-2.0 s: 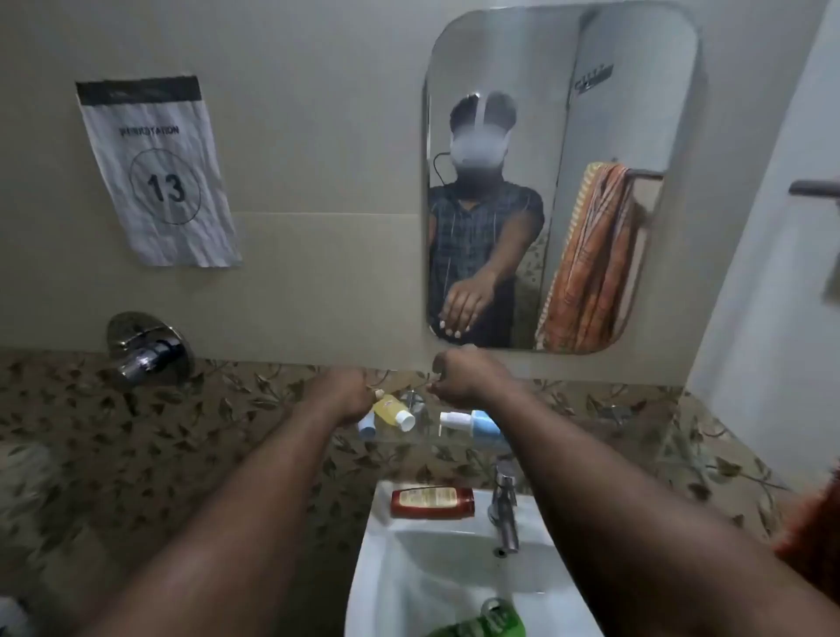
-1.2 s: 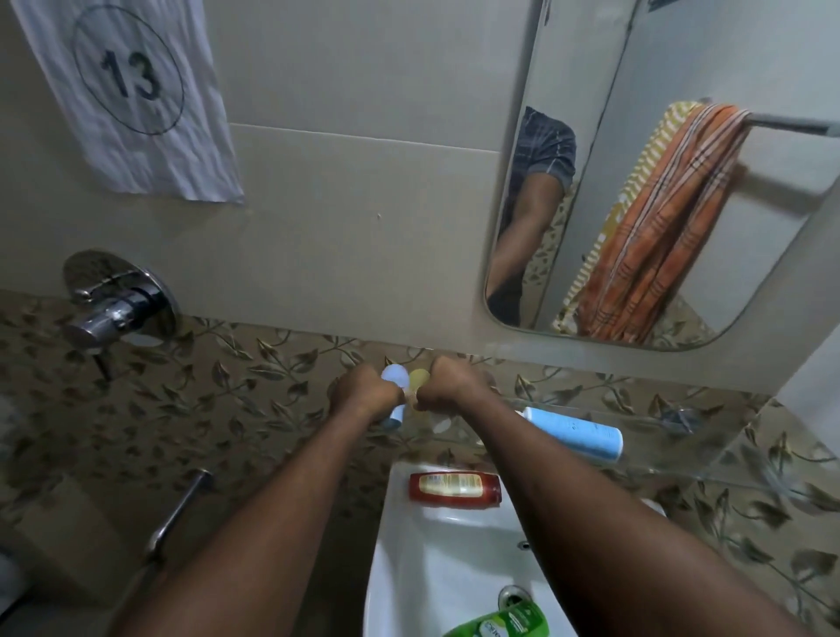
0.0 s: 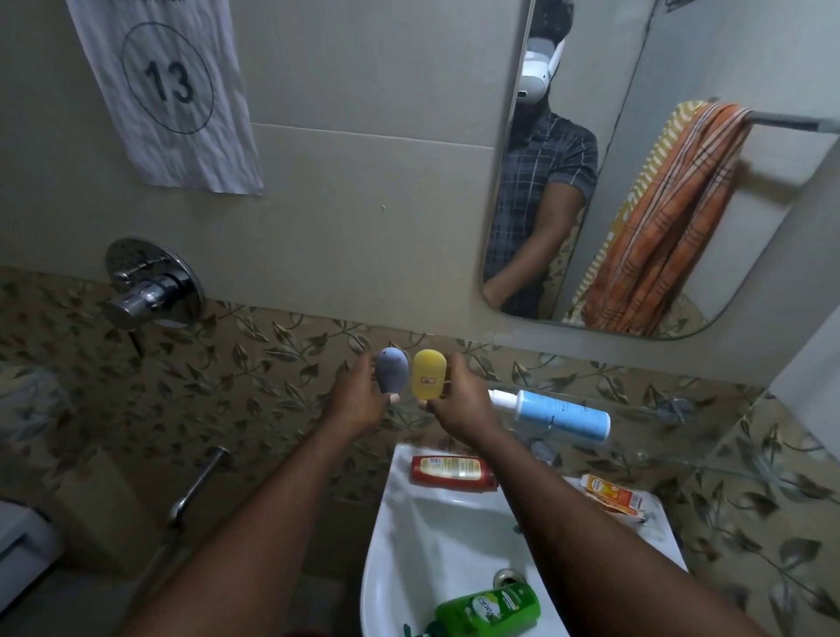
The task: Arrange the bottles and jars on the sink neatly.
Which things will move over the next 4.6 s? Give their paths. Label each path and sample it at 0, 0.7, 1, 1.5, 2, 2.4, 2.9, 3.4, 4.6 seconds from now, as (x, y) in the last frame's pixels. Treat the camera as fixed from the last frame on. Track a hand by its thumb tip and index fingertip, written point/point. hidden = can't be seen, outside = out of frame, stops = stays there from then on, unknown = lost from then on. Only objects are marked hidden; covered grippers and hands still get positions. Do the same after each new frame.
blue bottle with white pump: (554, 414) (535, 409) (544, 415) (513, 371) (486, 367) (479, 364) stops
red shampoo bottle: (453, 472) (453, 472) (453, 472) (453, 472) (453, 472) (453, 472) (460, 468) (441, 472) (658, 442)
left hand: (395, 397)/(380, 357) (448, 409)/(440, 410) (499, 431)/(492, 426) (502, 407)/(496, 381) (478, 412)/(470, 396) (464, 429)/(459, 431) (440, 468)/(438, 471) (434, 486)/(424, 463) (636, 473)/(641, 443)
right hand: (421, 402)/(437, 361) (521, 423)/(532, 385) (545, 437)/(545, 402) (497, 397)/(509, 363) (475, 389)/(486, 355) (467, 388)/(484, 358) (482, 485)/(479, 485) (459, 490)/(457, 461) (638, 469)/(655, 440)

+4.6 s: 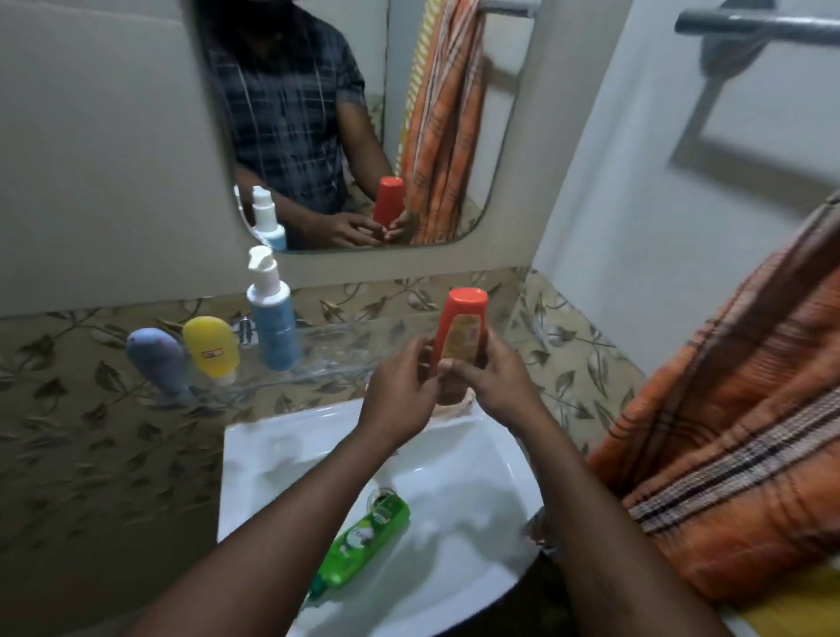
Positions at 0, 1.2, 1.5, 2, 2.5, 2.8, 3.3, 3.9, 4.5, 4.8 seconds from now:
red shampoo bottle: (459, 338) (492, 282) (490, 283) (488, 282) (523, 276) stops
green pump bottle: (361, 541) (361, 541) (361, 541) (361, 541) (361, 541) (361, 541) (361, 541) (369, 532) (371, 525) (410, 483)
left hand: (443, 373)/(443, 345) (465, 316)/(467, 302) (461, 323)/(462, 313) (453, 323)/(464, 306) (487, 322)/(499, 301) (476, 332)/(479, 295) (425, 407)/(429, 406) (356, 563)/(330, 551) (356, 499)/(350, 505) (393, 456)/(425, 403)
right hand: (445, 368)/(455, 338) (471, 295)/(495, 293) (461, 311)/(491, 297) (458, 314)/(495, 297) (490, 308)/(527, 291) (497, 318)/(552, 298) (418, 427)/(422, 420) (351, 585)/(368, 536) (353, 544)/(373, 532) (400, 483)/(406, 465)

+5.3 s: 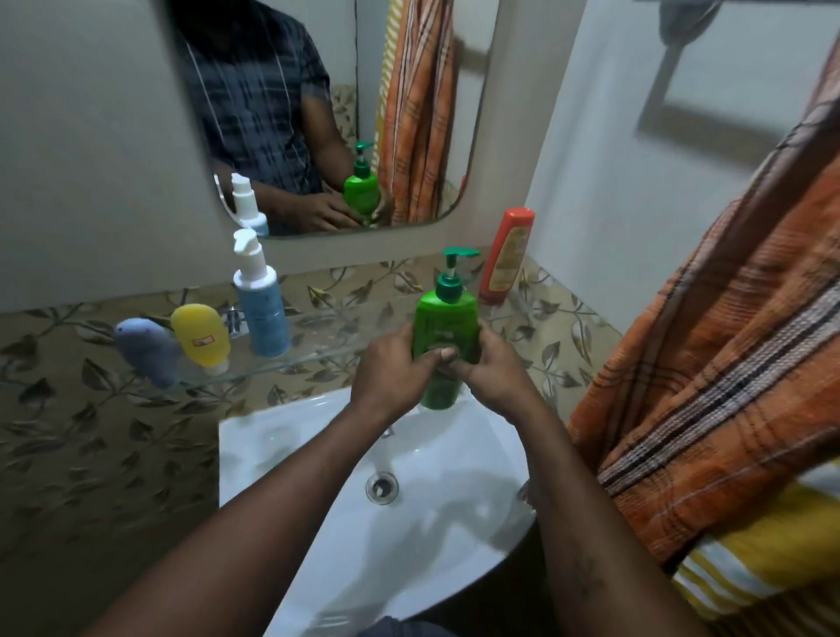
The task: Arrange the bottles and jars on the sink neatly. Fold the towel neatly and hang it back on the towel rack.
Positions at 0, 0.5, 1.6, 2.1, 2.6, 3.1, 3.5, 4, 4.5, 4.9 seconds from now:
green pump bottle: (445, 339) (459, 256) stops
orange plaid towel: (722, 355) (722, 355) (722, 355) (722, 355) outside outside (783, 515) (675, 629) outside outside
left hand: (448, 347)/(431, 338) (462, 268)/(438, 267) (446, 306)/(424, 291) (579, 309)/(561, 305) (723, 348)/(734, 330) (624, 531)/(635, 486) outside/(631, 531) outside outside outside
right hand: (434, 359)/(445, 326) (446, 315)/(466, 291) (455, 325)/(474, 300) (509, 364)/(512, 349) (650, 435)/(655, 406) (784, 365)/(740, 426) outside outside outside outside

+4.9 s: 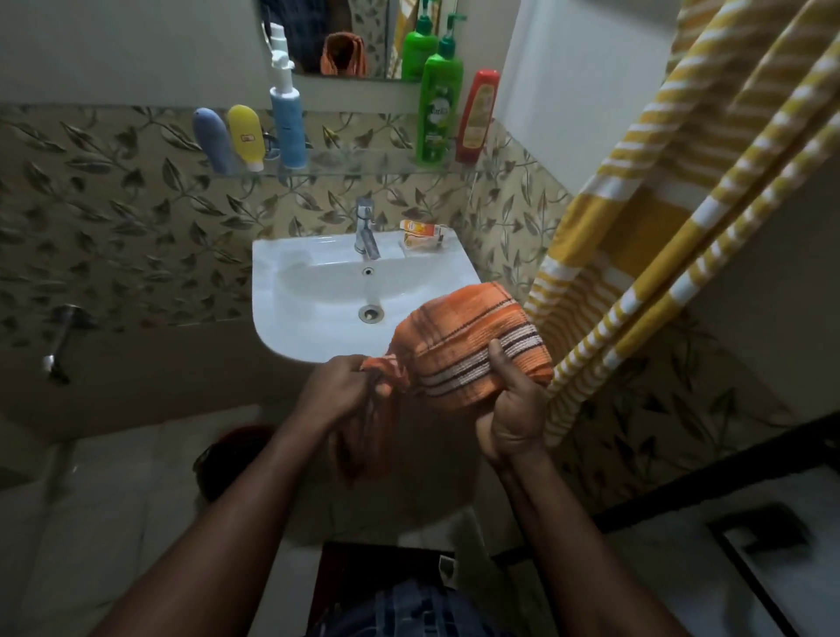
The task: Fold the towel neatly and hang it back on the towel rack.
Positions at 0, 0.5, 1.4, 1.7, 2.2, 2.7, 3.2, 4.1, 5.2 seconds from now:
orange plaid towel: (446, 361) (458, 377) (449, 423) (439, 422) (443, 416) (440, 417) (434, 406) (445, 426) (451, 427)
left hand: (379, 369)/(388, 378) (444, 345)/(435, 347) (443, 281)/(449, 271) (446, 280)/(454, 283) (444, 276)/(429, 285) (401, 264)/(394, 289) (433, 300)/(415, 318) (439, 327)/(428, 328) (448, 336)/(443, 328)
right hand: (483, 333)/(482, 327) (466, 348)/(458, 333) (453, 334)/(462, 331) (478, 288)/(475, 297) (470, 299)/(470, 315) (475, 339)/(480, 349) (483, 357)/(484, 361) (455, 341)/(463, 338) (476, 337)/(465, 337)

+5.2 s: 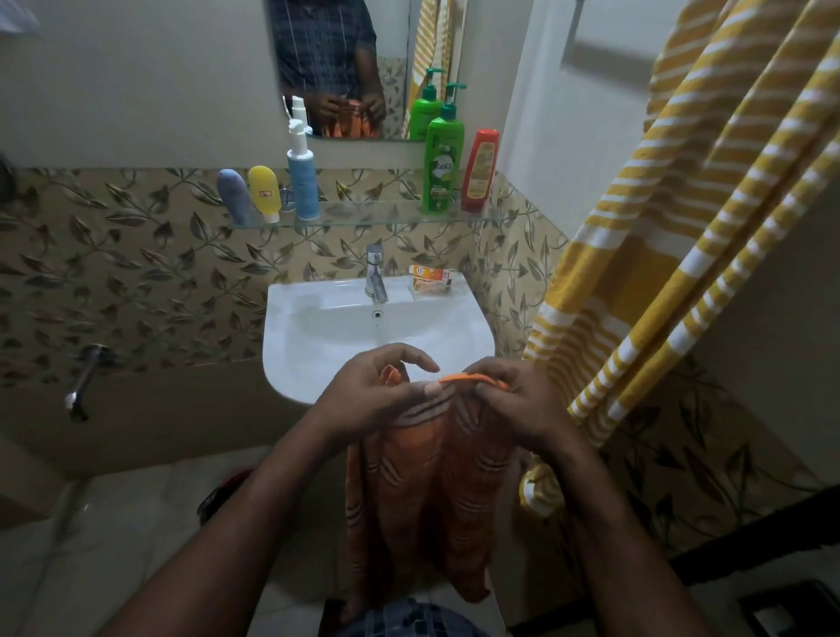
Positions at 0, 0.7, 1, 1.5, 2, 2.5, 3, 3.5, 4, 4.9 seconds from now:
orange plaid towel: (427, 479) (420, 483) (428, 474) (414, 487) (424, 486) (438, 497) (430, 487) (423, 478) (416, 486) (424, 499)
left hand: (437, 383)/(432, 374) (433, 376)/(421, 378) (421, 394)/(410, 409) (420, 382)/(412, 384) (428, 420)/(428, 391) (436, 432)/(430, 423) (404, 389)/(411, 391) (439, 414)/(432, 413) (430, 384)/(436, 384) (453, 405)/(455, 396)
right hand: (468, 383)/(456, 383) (409, 412)/(413, 392) (477, 355)/(473, 366) (396, 416)/(406, 400) (442, 378)/(449, 389) (447, 402)/(452, 414) (465, 406)/(470, 417) (467, 356)/(472, 376) (426, 411)/(419, 384) (441, 425)/(451, 422)

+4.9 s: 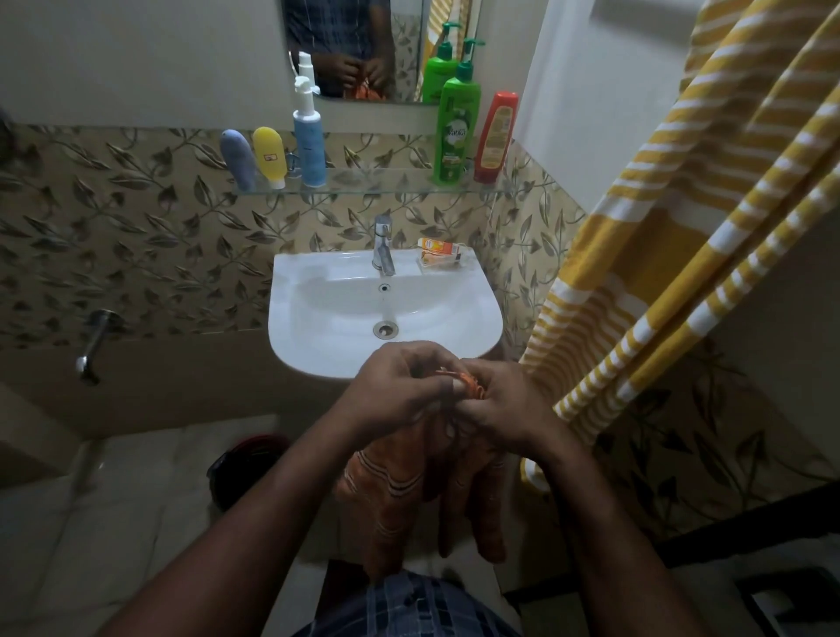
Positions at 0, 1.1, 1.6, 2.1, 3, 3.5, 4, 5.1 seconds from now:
orange plaid towel: (427, 473) (437, 449) (432, 472) (434, 455) (353, 492) (408, 494) (436, 472) (405, 467)
left hand: (459, 380)/(462, 372) (441, 387)/(424, 392) (450, 381)/(460, 379) (392, 376)/(394, 373) (376, 376)/(402, 362) (455, 404)/(452, 398) (405, 365)/(417, 361) (404, 380)/(426, 366)
right hand: (446, 399)/(456, 398) (512, 349)/(509, 359) (444, 406)/(451, 376) (497, 378)/(488, 371) (385, 381)/(383, 380) (496, 310)/(467, 347) (462, 380)/(463, 371) (452, 379)/(457, 383)

